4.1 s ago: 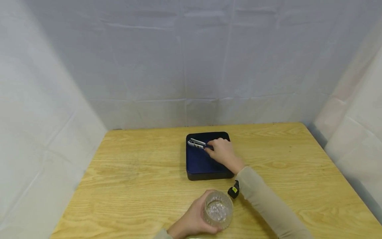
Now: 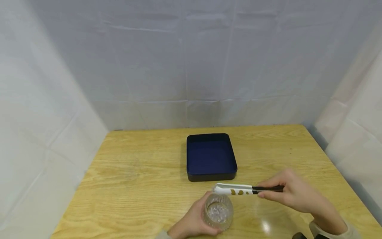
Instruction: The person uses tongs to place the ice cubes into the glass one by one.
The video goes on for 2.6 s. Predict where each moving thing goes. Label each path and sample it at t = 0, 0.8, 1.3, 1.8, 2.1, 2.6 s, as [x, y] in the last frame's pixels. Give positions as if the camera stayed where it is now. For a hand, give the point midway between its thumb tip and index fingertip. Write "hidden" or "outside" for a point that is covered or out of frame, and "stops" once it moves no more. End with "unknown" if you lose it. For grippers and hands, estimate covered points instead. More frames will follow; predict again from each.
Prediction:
white-tipped metal tongs: hidden [250, 207] [255, 194] [271, 161] [278, 153] [280, 148]

